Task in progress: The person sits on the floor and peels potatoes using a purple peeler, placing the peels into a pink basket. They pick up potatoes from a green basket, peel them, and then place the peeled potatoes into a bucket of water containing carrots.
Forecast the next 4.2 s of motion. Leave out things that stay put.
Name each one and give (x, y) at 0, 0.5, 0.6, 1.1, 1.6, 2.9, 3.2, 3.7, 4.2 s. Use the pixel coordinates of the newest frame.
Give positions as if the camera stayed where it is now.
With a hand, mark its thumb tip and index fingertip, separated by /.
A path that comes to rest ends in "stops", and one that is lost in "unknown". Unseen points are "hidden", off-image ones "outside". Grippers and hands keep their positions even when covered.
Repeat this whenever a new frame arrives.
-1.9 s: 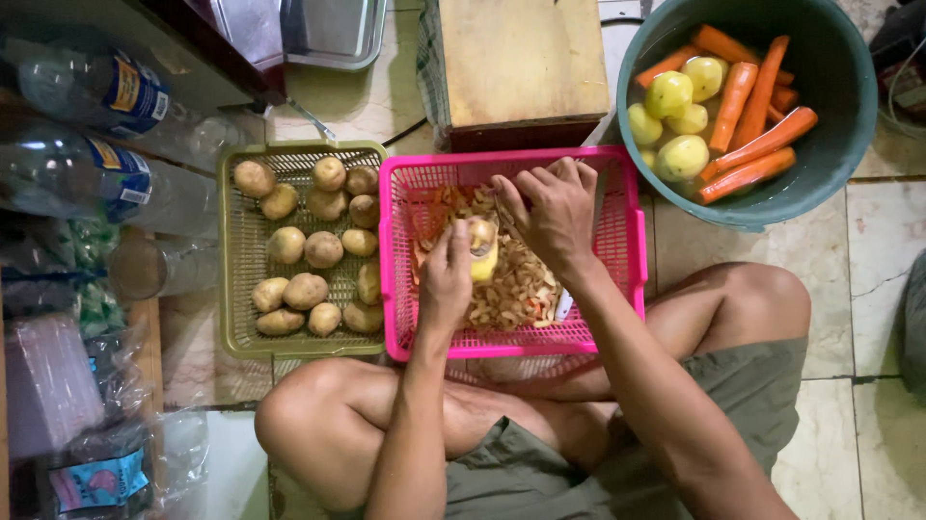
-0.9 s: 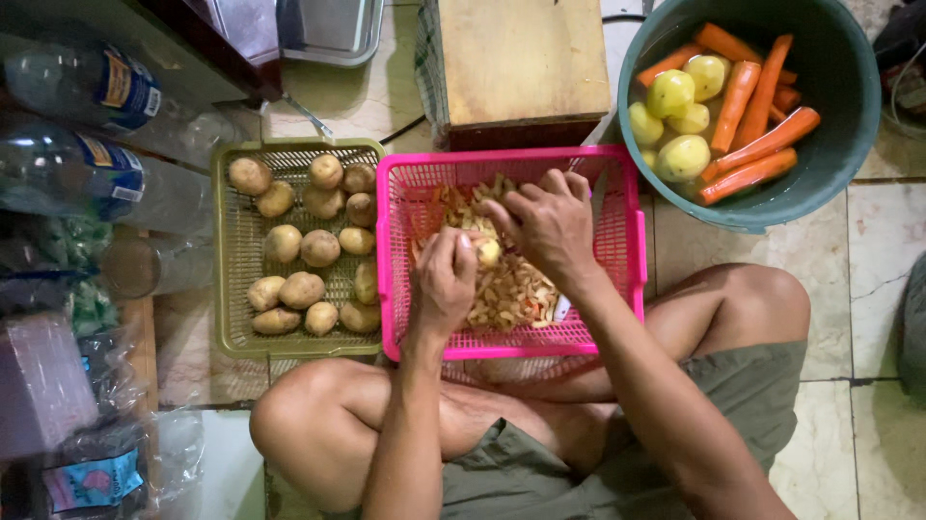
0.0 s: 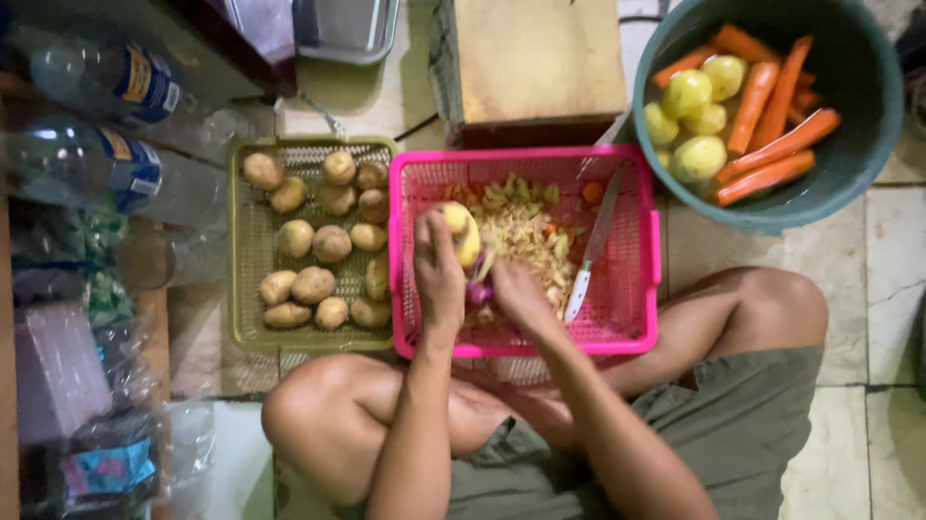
partly peeled yellow potato: (459, 235) (447, 237) (443, 238) (444, 242) (454, 246) (481, 259) (478, 247) (455, 247) (445, 246)
purple peeler: (485, 293) (475, 265) (469, 291) (477, 267) (550, 241) hidden (519, 261) (488, 282) (484, 307)
left hand: (451, 219)/(465, 210) (445, 218)/(449, 212) (430, 218)/(437, 213) (424, 210)/(441, 209) (443, 217)/(448, 224) (475, 236)/(473, 237) (466, 219)/(486, 220) (441, 225)/(451, 225) (422, 210)/(437, 211)
right hand: (487, 264)/(473, 281) (483, 254)/(487, 269) (478, 265)/(475, 298) (492, 227)/(497, 248) (474, 231)/(494, 244) (494, 214)/(521, 235) (516, 204)/(516, 241) (480, 226)/(473, 270) (469, 249)/(459, 280)

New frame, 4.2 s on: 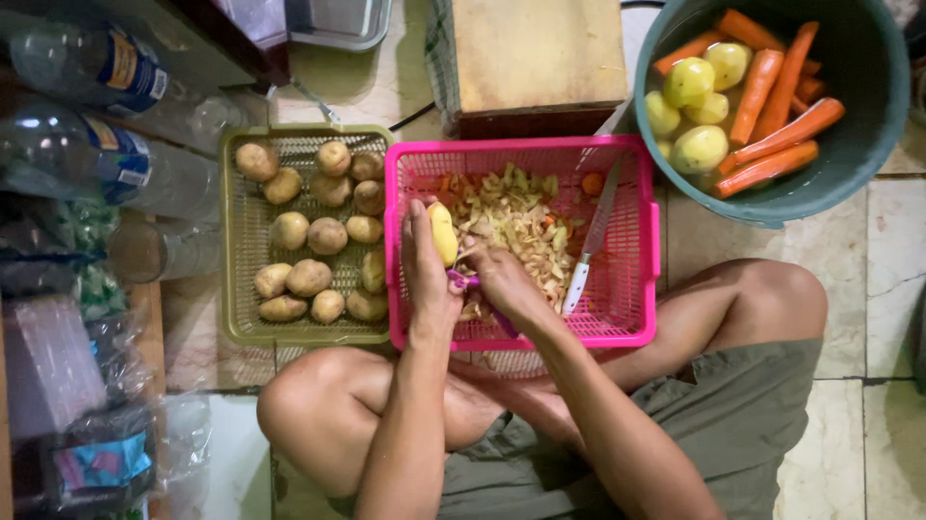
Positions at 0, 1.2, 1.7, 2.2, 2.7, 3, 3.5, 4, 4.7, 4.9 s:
partly peeled yellow potato: (441, 234) (455, 239) (468, 241) (476, 247) (468, 231) (447, 225) (446, 228) (441, 229) (469, 232) (479, 233)
purple peeler: (482, 296) hidden (565, 196) (567, 204) (500, 230) (488, 282) (490, 296) (491, 277) (559, 210) (572, 187)
left hand: (418, 198)/(433, 198) (440, 203)/(455, 207) (448, 210)/(456, 223) (461, 220)/(464, 226) (475, 207)/(475, 204) (445, 206)/(446, 199) (416, 207)/(425, 186) (417, 203)/(431, 205) (453, 209)/(462, 212) (465, 209)/(475, 211)
right hand: (467, 237)/(457, 269) (484, 195)/(509, 215) (482, 191)/(506, 209) (487, 204)/(509, 218) (491, 191)/(489, 229) (468, 245)/(464, 264) (469, 254)/(471, 283) (492, 232)/(516, 250) (481, 211)/(504, 228) (490, 192)/(518, 210)

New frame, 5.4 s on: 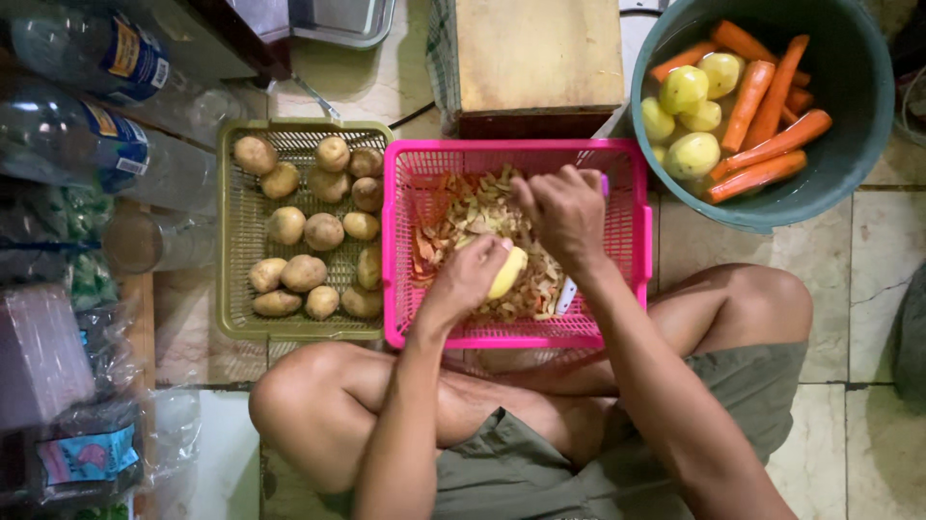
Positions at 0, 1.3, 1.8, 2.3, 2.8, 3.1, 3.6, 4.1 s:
partly peeled yellow potato: (503, 270) (493, 245) (467, 217) (435, 220) (443, 234) (441, 224) (442, 232) (446, 241)
purple peeler: (586, 185) (533, 258) (495, 230) (490, 254) (474, 263) (461, 262) (468, 253) (468, 250)
left hand: (504, 245)/(509, 255) (487, 218)/(496, 225) (478, 204)/(480, 206) (430, 196)/(437, 204) (415, 201)/(431, 205) (417, 207)/(433, 210) (409, 211)/(433, 215) (437, 213)/(446, 215)
right hand: (517, 186)/(535, 210) (521, 209)/(528, 236) (499, 196)/(485, 238) (487, 229)/(484, 266) (479, 224)/(492, 236) (470, 227)/(487, 241) (476, 230)/(488, 244) (468, 226)/(485, 236)

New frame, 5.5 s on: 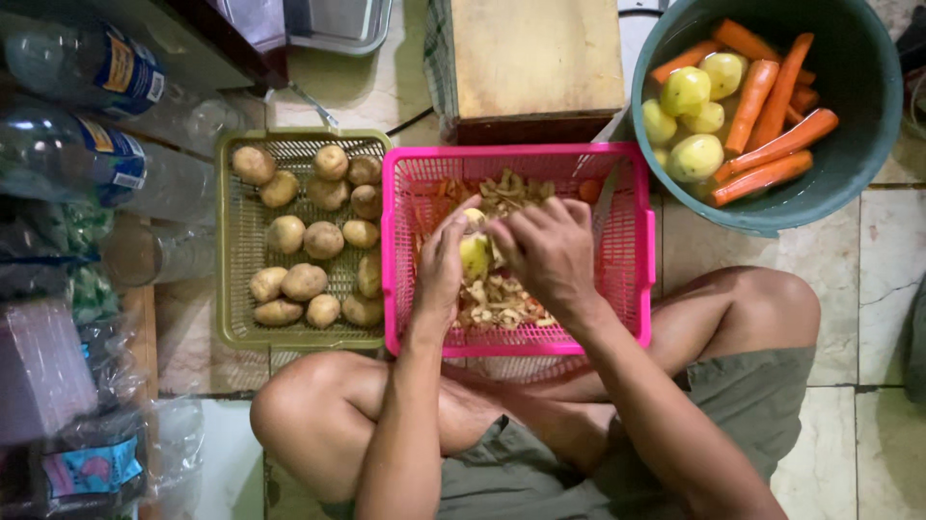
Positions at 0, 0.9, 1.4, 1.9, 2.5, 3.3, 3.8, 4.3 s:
partly peeled yellow potato: (475, 246) (463, 239) (500, 234) (479, 234) (475, 226) (476, 225) (484, 234) (482, 235)
purple peeler: hidden (508, 261) (533, 260) stops
white-handled knife: (599, 217) (599, 217) (599, 217) (594, 231) (533, 272) (474, 231) (478, 221) (528, 221)
left hand: (464, 217)/(475, 197) (435, 210)/(474, 195) (494, 249)/(500, 198) (469, 232)/(472, 200) (463, 230)/(468, 203) (469, 238)/(465, 215) (477, 245)/(468, 223) (453, 238)/(469, 217)
right hand: (496, 219)/(514, 233) (511, 255)/(529, 270) (524, 257)/(517, 222) (559, 282)/(583, 260) (531, 278)/(520, 240) (508, 263)/(500, 215) (514, 250)/(507, 195) (541, 262)/(540, 210)

